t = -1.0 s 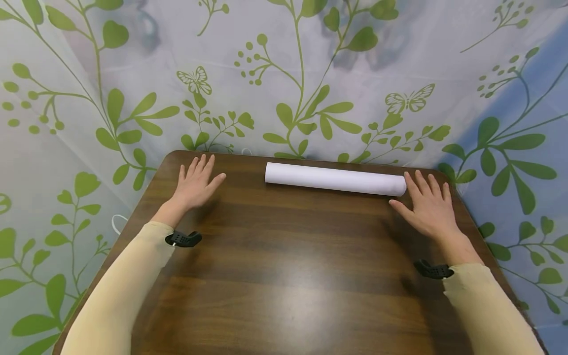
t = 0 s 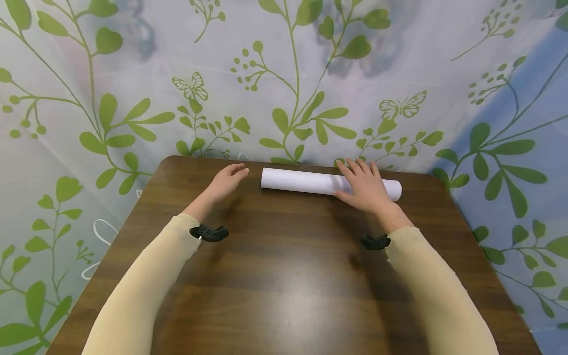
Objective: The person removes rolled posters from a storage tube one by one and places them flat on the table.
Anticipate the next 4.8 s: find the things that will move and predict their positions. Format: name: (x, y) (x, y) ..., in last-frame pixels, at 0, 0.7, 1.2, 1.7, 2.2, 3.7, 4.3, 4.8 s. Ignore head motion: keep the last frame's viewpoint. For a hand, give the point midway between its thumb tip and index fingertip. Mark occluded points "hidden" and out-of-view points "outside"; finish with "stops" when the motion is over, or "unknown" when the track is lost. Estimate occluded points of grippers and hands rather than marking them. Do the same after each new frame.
left hand: (250, 166) (264, 173) (263, 174) (267, 175) stops
right hand: (340, 177) (327, 180) (326, 180) (330, 183) stops

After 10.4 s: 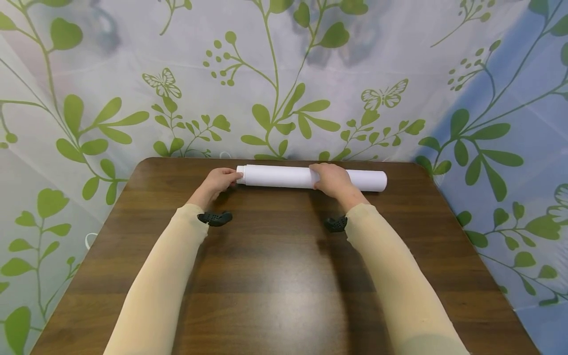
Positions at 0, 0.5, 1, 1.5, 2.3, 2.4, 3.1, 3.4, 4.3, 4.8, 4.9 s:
left hand: (245, 175) (246, 176) (246, 177) (244, 177) (242, 176) (242, 176) (238, 173) (236, 169) (234, 168) stops

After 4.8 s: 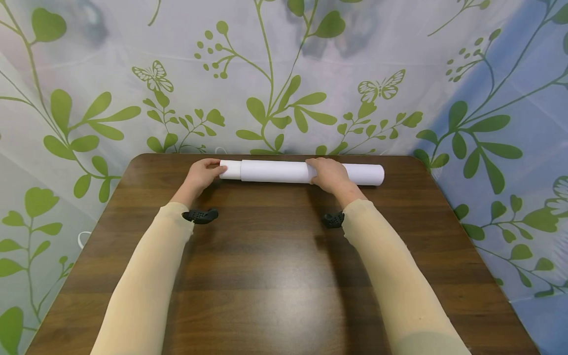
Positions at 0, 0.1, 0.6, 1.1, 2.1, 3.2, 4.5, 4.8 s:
left hand: (226, 164) (226, 164) (223, 164) (220, 164) (216, 164) (212, 165) (206, 164) (204, 165)

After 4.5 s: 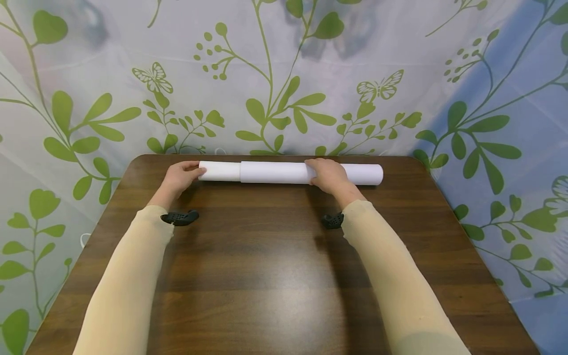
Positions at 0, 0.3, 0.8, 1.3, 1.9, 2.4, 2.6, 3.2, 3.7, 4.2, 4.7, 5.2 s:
rolled white poster: (220, 171) (219, 171) (217, 171) (216, 172) (214, 171) (214, 172) (213, 172) (211, 172) (210, 172) stops
left hand: (205, 165) (204, 165) (200, 166) (197, 166) (194, 166) (192, 166) (191, 166) (189, 166) (187, 167) (184, 166) (180, 167) (178, 167)

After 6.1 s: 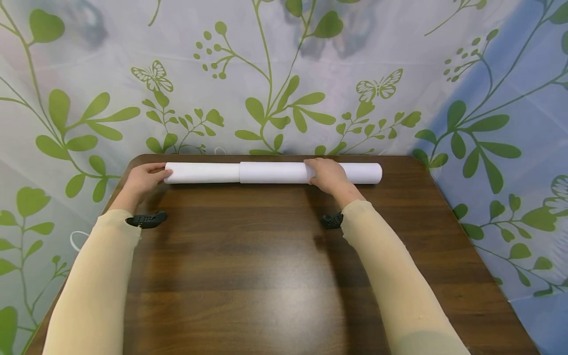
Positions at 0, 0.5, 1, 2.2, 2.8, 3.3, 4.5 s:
left hand: (171, 167) (169, 167) (167, 167) (160, 168) (157, 168) (155, 168) (149, 168)

